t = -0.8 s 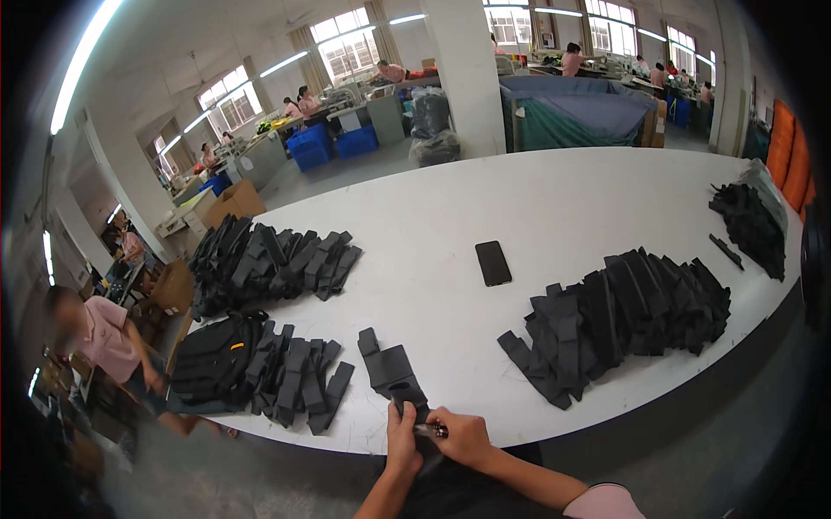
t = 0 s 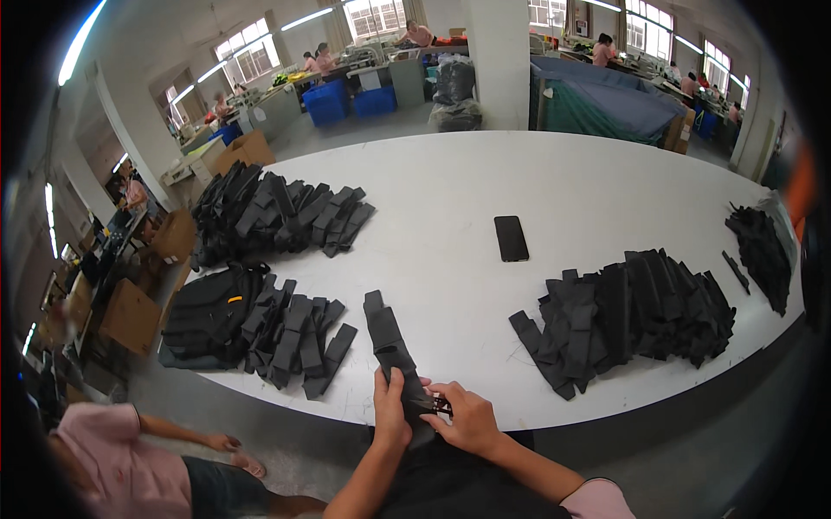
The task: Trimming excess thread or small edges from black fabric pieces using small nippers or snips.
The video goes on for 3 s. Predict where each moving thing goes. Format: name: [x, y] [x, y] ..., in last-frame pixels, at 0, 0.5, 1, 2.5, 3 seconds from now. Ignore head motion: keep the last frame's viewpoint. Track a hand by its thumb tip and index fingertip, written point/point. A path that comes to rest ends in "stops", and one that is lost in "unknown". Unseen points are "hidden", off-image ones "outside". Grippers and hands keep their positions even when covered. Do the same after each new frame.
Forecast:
black fabric strap piece: [397, 363] [392, 357] [378, 360] [382, 367] [379, 369]
small thread snips: [438, 405] [433, 405] [428, 399] [421, 409] [433, 417]
left hand: [393, 368]/[401, 367] [389, 358]/[397, 358] [368, 354]/[382, 353] [378, 367]/[386, 363] [373, 370]/[384, 365]
right hand: [426, 415]/[434, 389] [430, 411]/[424, 394] [432, 405]/[426, 390] [425, 407]/[416, 401] [434, 423]/[429, 407]

